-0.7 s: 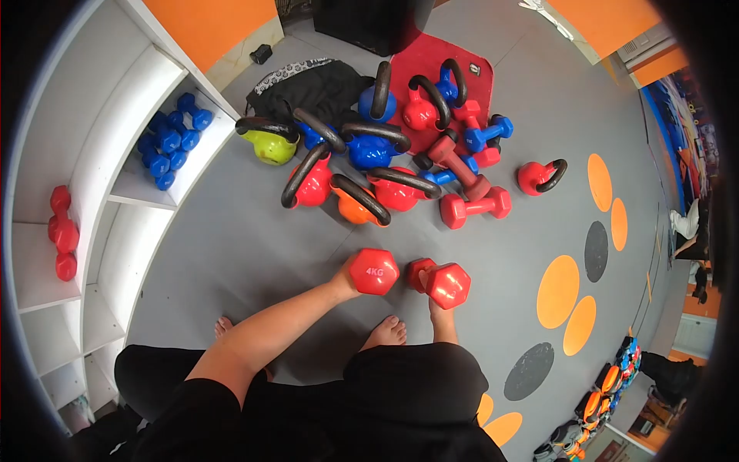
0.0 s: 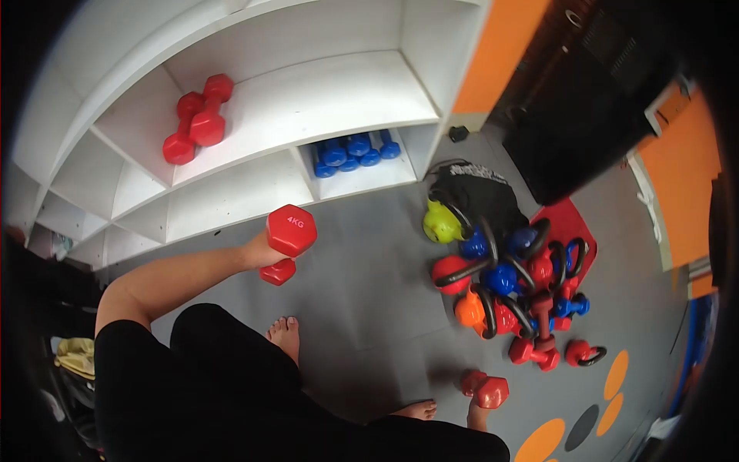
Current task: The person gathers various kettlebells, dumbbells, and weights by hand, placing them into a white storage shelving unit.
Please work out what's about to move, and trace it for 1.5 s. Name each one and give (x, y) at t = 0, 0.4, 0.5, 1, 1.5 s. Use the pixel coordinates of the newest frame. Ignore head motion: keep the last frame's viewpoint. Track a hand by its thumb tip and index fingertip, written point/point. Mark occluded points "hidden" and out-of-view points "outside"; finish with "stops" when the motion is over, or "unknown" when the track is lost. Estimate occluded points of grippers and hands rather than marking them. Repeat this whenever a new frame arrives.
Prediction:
red 4 kg hex dumbbell: (285, 245) (263, 275) (264, 275) (258, 280) (232, 127)
red hex dumbbell: (484, 388) (470, 365) (456, 347) (359, 303) (355, 297)
left hand: (302, 253)/(300, 250) (274, 273)/(273, 269) (275, 275)/(274, 270) (268, 284)/(268, 277) (257, 105)/(250, 111)
right hand: (472, 385)/(478, 386) (458, 374)/(465, 361) (443, 361)/(448, 348) (348, 308)/(350, 298) (346, 304)/(353, 295)

